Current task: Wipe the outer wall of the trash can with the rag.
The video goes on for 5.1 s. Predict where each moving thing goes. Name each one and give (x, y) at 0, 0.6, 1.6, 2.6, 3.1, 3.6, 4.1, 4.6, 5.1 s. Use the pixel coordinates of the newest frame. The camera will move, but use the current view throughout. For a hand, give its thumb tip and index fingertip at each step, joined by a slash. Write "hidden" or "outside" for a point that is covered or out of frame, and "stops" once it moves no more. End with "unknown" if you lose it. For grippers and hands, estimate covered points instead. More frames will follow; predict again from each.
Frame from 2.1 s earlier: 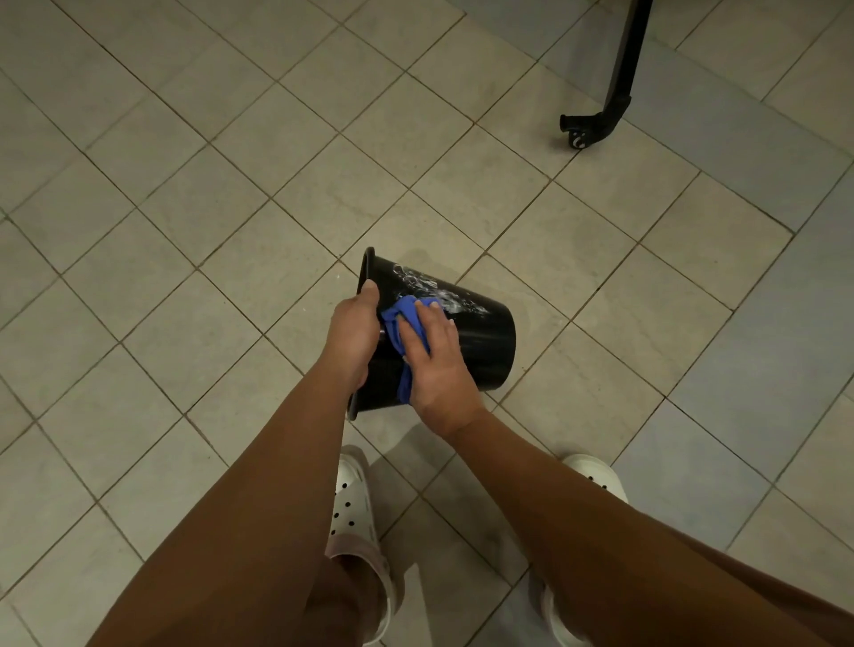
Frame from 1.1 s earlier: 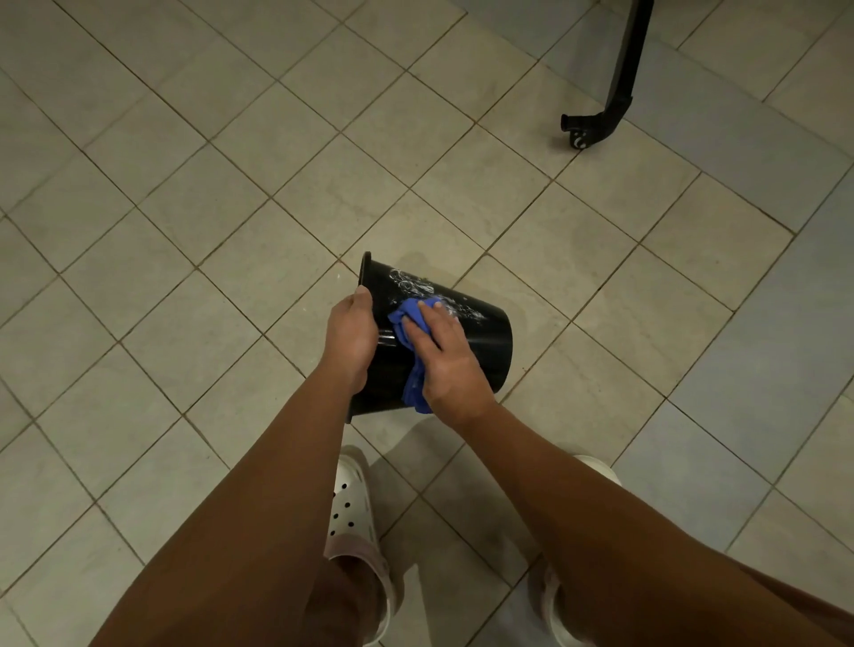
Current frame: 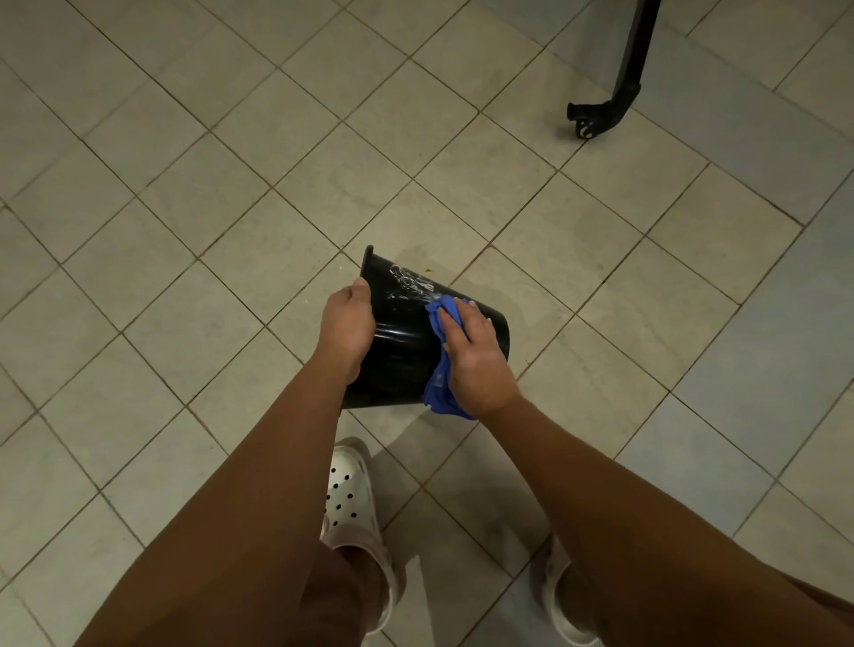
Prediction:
black plastic trash can: (422, 335) (422, 333) (417, 334) (414, 334) (414, 340) (414, 346) (413, 346) (411, 355) (411, 358)
blue rag: (444, 351) (461, 362) (468, 364) (459, 366) (461, 367) (460, 373) (474, 377) (462, 378) (461, 382)
left hand: (358, 279)/(382, 295) (360, 279)/(385, 299) (363, 277)/(386, 297) (365, 279)/(384, 296) (365, 282)/(384, 303) (368, 287)/(383, 309) (379, 296)/(396, 313) (374, 278)/(388, 308) (374, 281)/(388, 308)
right hand: (448, 358)/(449, 313) (469, 341)/(463, 302) (473, 330)/(470, 304) (460, 347)/(461, 322) (459, 341)/(458, 319) (460, 346)/(461, 332) (484, 338)/(482, 326) (461, 371)/(466, 340) (460, 378)/(463, 346)

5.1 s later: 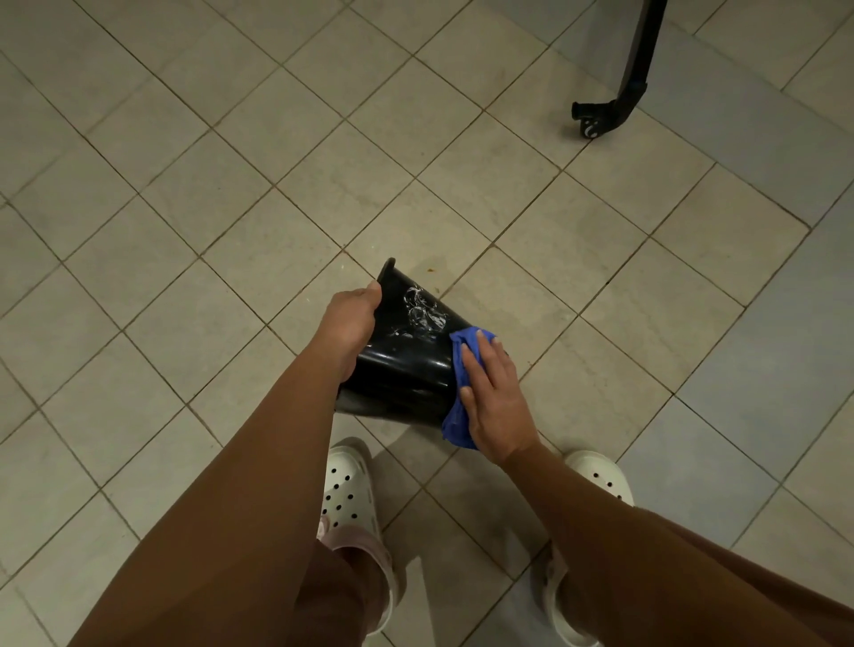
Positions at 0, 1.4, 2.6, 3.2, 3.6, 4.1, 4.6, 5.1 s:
black plastic trash can: (412, 359) (420, 358) (424, 356) (429, 351) (434, 344) (430, 338) stops
blue rag: (463, 383) (434, 369) (404, 358) (413, 359) (412, 353) (434, 357) (438, 357) (432, 353)
left hand: (376, 281)/(389, 308) (373, 283)/(393, 309) (377, 288)/(399, 312) (381, 287)/(402, 310) (379, 284)/(398, 303) (376, 281)/(399, 297) stops
right hand: (462, 379)/(466, 347) (432, 357)/(432, 327) (400, 359)/(397, 316) (411, 365)/(410, 315) (410, 355)/(405, 305) (430, 346)/(434, 301) (437, 331)/(444, 300) (430, 327)/(439, 296)

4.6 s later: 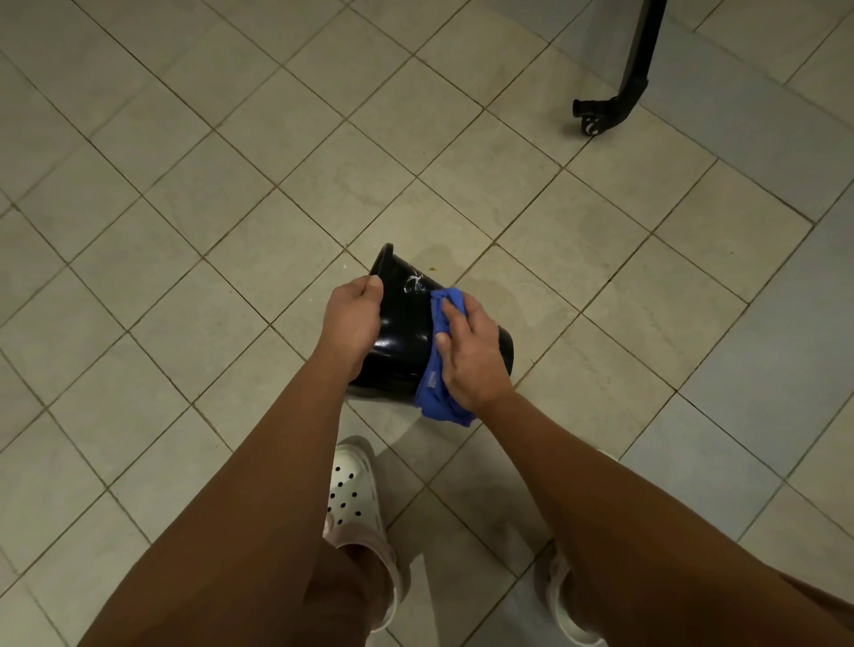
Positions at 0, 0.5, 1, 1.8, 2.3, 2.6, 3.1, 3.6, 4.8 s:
blue rag: (440, 355) (434, 351) (436, 354) (449, 367) (458, 370) (434, 357) (425, 354) (420, 350) (415, 346)
left hand: (371, 278)/(393, 290) (376, 277)/(397, 291) (376, 279)/(399, 294) (391, 273)/(404, 282) (385, 275)/(404, 285) stops
right hand: (440, 330)/(446, 299) (433, 326)/(441, 295) (435, 331)/(436, 300) (452, 348)/(451, 312) (461, 350)/(465, 316) (429, 354)/(426, 309) (417, 374)/(414, 322) (413, 380)/(406, 323) (404, 352)/(400, 296)

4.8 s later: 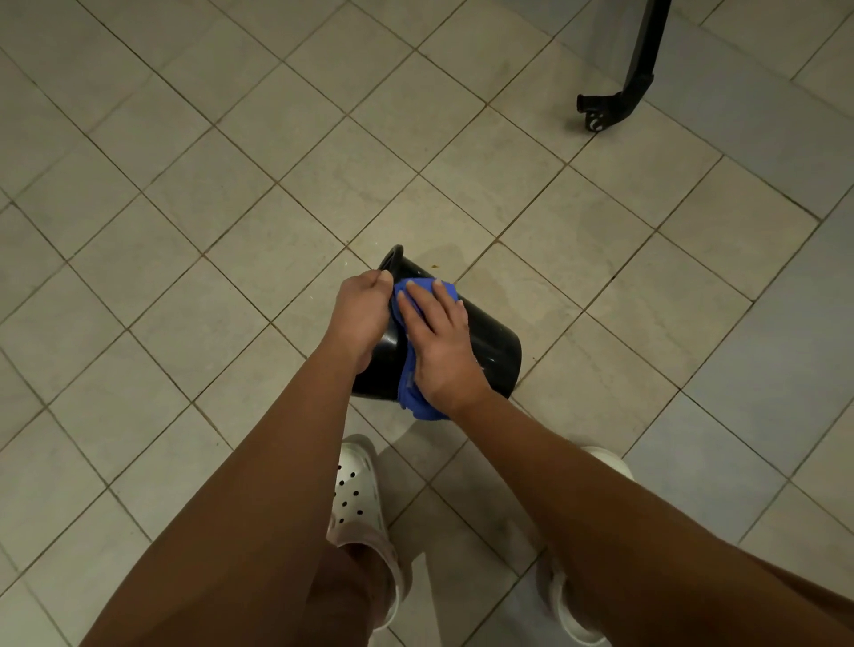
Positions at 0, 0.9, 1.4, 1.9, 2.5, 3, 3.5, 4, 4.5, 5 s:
blue rag: (418, 344) (436, 347) (435, 347) (429, 345) (439, 346) (433, 339) (431, 336) (437, 339) (437, 344) (452, 346)
left hand: (383, 277)/(403, 296) (394, 272)/(417, 285) (385, 271)/(407, 287) (381, 266)/(405, 287) (378, 276)/(401, 288) (373, 260)/(397, 284) (377, 264)/(402, 281) (377, 265)/(403, 282) (363, 261)/(389, 282) (362, 262)/(387, 278)
right hand: (407, 350)/(403, 294) (442, 317)/(451, 284) (435, 326)/(450, 293) (427, 329)/(432, 286) (437, 319)/(438, 285) (422, 371)/(417, 323) (422, 322)/(436, 285) (429, 324)/(449, 288) (426, 331)/(452, 293) (449, 333)/(462, 299)

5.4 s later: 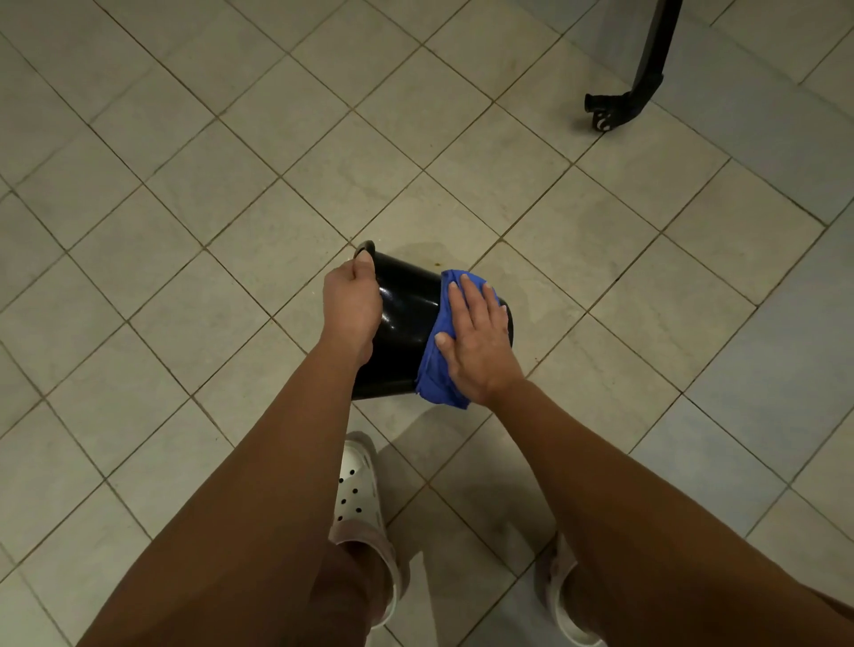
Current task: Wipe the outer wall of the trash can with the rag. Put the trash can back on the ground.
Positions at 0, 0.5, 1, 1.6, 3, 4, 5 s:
black plastic trash can: (422, 326) (419, 328) (412, 308) (409, 250) (360, 263) (356, 275) (356, 275)
blue rag: (451, 337) (470, 353) (489, 368) (497, 373) (499, 359) (496, 311) (514, 319)
left hand: (364, 253)/(387, 268) (353, 260)/(374, 268) (348, 233)/(372, 255) (418, 223)/(427, 240) (417, 322)/(420, 313) (460, 246)/(457, 260) (516, 295)/(513, 293)
right hand: (439, 332)/(456, 284) (479, 329)/(497, 296) (502, 329)/(501, 321) (506, 333)/(496, 322) (508, 321)/(505, 312) (504, 288)/(496, 253) (530, 313)/(523, 309)

